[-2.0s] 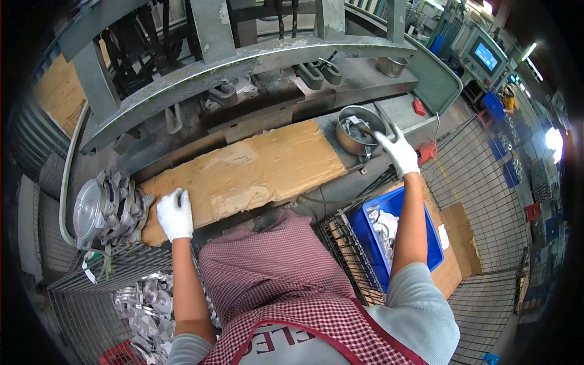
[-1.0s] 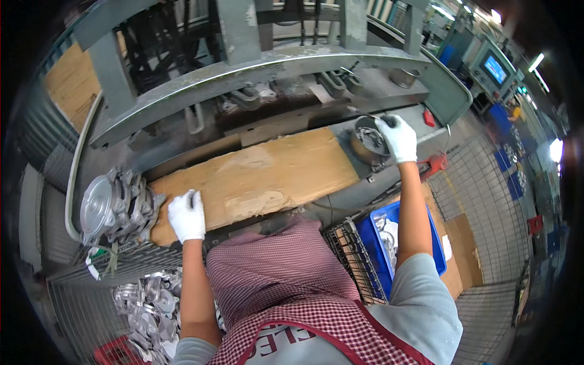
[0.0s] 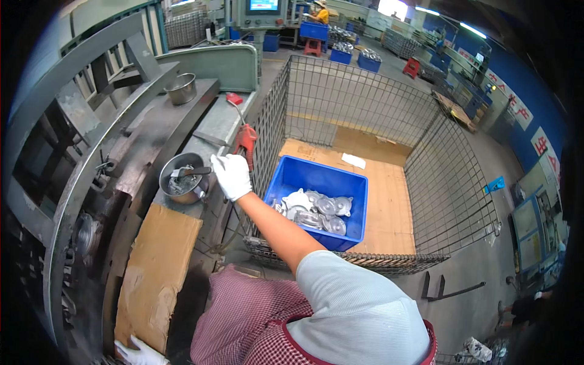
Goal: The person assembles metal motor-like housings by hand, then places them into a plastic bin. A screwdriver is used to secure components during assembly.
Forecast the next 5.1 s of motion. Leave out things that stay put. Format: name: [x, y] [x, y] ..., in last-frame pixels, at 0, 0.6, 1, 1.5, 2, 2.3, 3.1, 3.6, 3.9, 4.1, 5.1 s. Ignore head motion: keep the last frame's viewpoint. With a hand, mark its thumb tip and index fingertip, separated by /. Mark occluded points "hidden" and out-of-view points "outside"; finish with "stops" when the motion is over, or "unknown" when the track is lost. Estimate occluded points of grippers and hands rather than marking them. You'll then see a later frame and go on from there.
dark-handled brush: [192, 172] [191, 175] [145, 192] [105, 222] [74, 251] [63, 284] [114, 239] [181, 175] [190, 176] stops
left hand: [129, 334]/[117, 340] [139, 335]/[136, 335] [138, 335]/[137, 338] [139, 335]/[139, 336] [139, 336]/[139, 338] [139, 336]/[139, 337] [138, 339]/[137, 340] [138, 339]/[135, 340] [136, 342]/[122, 342] [139, 343]/[126, 342] [139, 341]/[128, 342]
right hand: [213, 161]/[218, 163] [201, 176]/[205, 155] [169, 187]/[170, 173] [52, 239]/[57, 224] [79, 243]/[84, 232] [72, 289]/[77, 278] [133, 241]/[130, 227] [195, 173]/[199, 160] [215, 159]/[220, 160] stops

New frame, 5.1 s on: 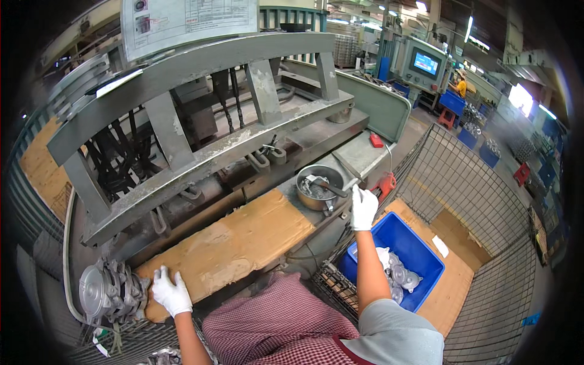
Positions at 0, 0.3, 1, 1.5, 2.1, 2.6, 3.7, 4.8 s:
red air blow gun: [387, 183] [387, 183] [390, 181] [283, 189] [251, 164] [267, 148] [375, 195] [375, 195]
round metal housing with four lugs: [229, 159] [229, 159] [229, 159] [229, 159] [229, 159] [229, 159] [193, 173] [226, 259]
round metal housing with four lugs: [93, 289] [93, 289] [93, 289] [93, 289] [93, 289] [93, 289] [101, 276] [142, 205]
left hand: [175, 277]/[163, 270] [177, 277]/[171, 274] [179, 274]/[172, 272] [179, 276]/[173, 274] [179, 274]/[174, 273] [180, 274]/[175, 272] [119, 301]/[107, 299] [165, 220]/[157, 216]
right hand: [353, 189]/[355, 192] [353, 189]/[357, 191] [378, 179]/[388, 176] [281, 200]/[289, 184] [255, 172]/[269, 163] [271, 152]/[285, 151] [198, 197]/[206, 183] [344, 209]/[355, 195]

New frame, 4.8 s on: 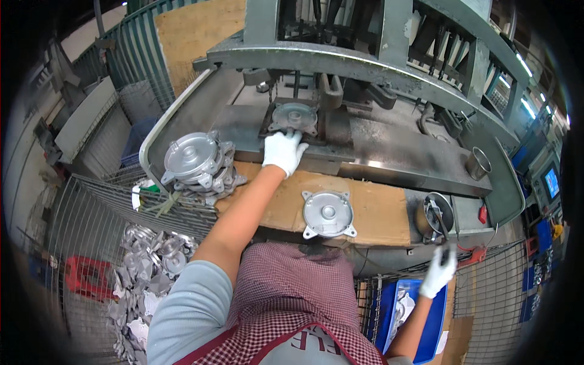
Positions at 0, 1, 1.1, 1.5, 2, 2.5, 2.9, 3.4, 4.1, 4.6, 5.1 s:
red air blow gun: [476, 255] [350, 234] [342, 214] [373, 247] [380, 250] [493, 237] [473, 257] stops
round metal housing with four lugs: [328, 214] [331, 212] [328, 212] [329, 211] [329, 212] [334, 235] [341, 245] [373, 282] [411, 303] hidden hidden
left hand: [304, 144]/[297, 136] [317, 239]/[307, 201] [318, 238]/[304, 197] [317, 237]/[310, 201] [314, 236]/[307, 210] [309, 259]/[310, 240] [315, 275]/[315, 254] [345, 311]/[360, 277] [278, 200]/[274, 191] [280, 199]/[276, 191] unknown
right hand: [438, 249]/[452, 245] [346, 245]/[363, 240] [337, 224]/[353, 220] [366, 257]/[383, 252] [372, 259]/[388, 255] [485, 232]/[489, 233] [463, 263]/[469, 270] [389, 287]/[378, 276] [431, 292]/[423, 294] [448, 227]/[452, 224] [449, 231]/[452, 229]

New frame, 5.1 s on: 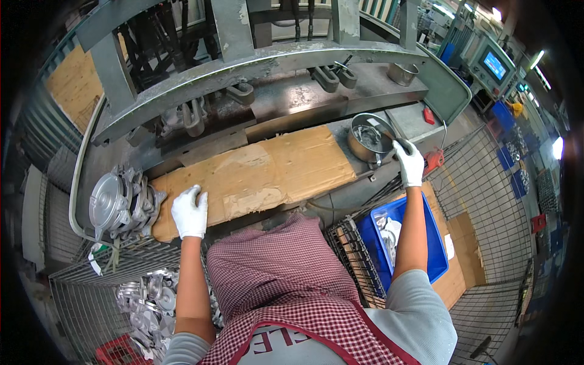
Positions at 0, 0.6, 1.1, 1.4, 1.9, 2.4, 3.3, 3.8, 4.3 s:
dark-handled brush: [388, 133] [388, 131] [239, 86] [286, 60] [386, 125] [370, 143] stops
round metal housing with four lugs: hidden hidden hidden hidden hidden hidden outside outside [191, 324]
right hand: [393, 145]/[397, 141] [397, 144]/[400, 137] [244, 87]/[254, 85] [293, 64]/[301, 63] [391, 134]/[397, 137] [405, 161]/[413, 157] [389, 158]/[392, 146] [392, 154]/[391, 145] [362, 169]/[369, 160]

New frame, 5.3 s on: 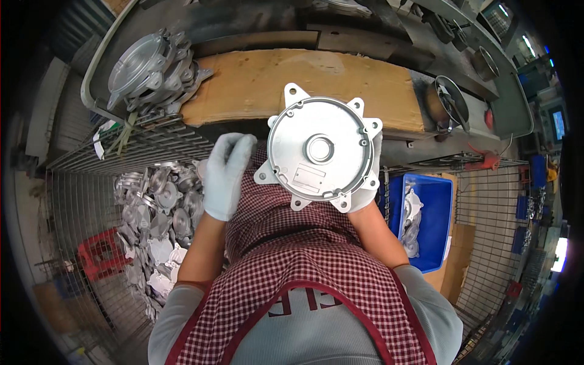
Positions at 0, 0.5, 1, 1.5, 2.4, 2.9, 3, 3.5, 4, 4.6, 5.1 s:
dark-handled brush: [452, 105] [452, 105] [452, 105] [452, 105] [452, 105] [453, 106] [455, 104] [457, 21] outside outside outside
round metal housing with four lugs: [319, 149] [251, 140] [213, 145] [290, 158] [112, 56] [128, 46] stops
round metal housing with four lugs: [325, 157] [341, 150] [353, 145] [341, 133] [122, 71] [134, 65] stops
left hand: [243, 141]/[246, 139] [218, 140]/[226, 133] [188, 156]/[197, 149] [269, 167]/[287, 165] [93, 83]/[101, 78] [103, 61]/[93, 54] [172, 73]/[167, 51] [244, 78]/[237, 71] [242, 78]/[237, 76] [249, 79]/[244, 76] [248, 77]/[242, 75]
right hand: [379, 131]/[339, 118] [389, 133]/[350, 115] [406, 140]/[378, 121] [402, 135]/[376, 114] [431, 120]/[454, 111] [457, 117]/[461, 116] [461, 111]/[466, 109] [459, 20]/[464, 23] outside outside [272, 8]/[283, 9]

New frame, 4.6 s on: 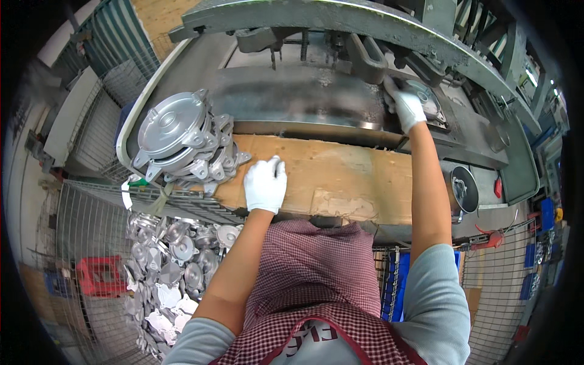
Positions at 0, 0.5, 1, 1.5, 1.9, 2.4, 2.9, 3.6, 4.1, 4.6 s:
dark-handled brush: [388, 84] [306, 85] [305, 96] [463, 188] [457, 186] [459, 192] stops
red air blow gun: [493, 240] [493, 240] [493, 240] [493, 240] [493, 240] [493, 240] [493, 240] [493, 240] [493, 237] [458, 203]
left hand: [282, 165]/[276, 161] [281, 164]/[275, 160] [289, 164]/[284, 159] [276, 162]/[270, 156] [272, 161]/[266, 156] [273, 157]/[260, 145] [280, 167]/[271, 156] [280, 164]/[273, 160] stops
right hand: [384, 78]/[384, 86] [311, 99]/[321, 100] [300, 92]/[314, 83] [468, 200]/[472, 199] [470, 204]/[477, 202] [477, 218]/[476, 217] [476, 218]/[477, 217] [477, 219]/[476, 218] [491, 226]/[495, 229] [442, 204]/[454, 195]

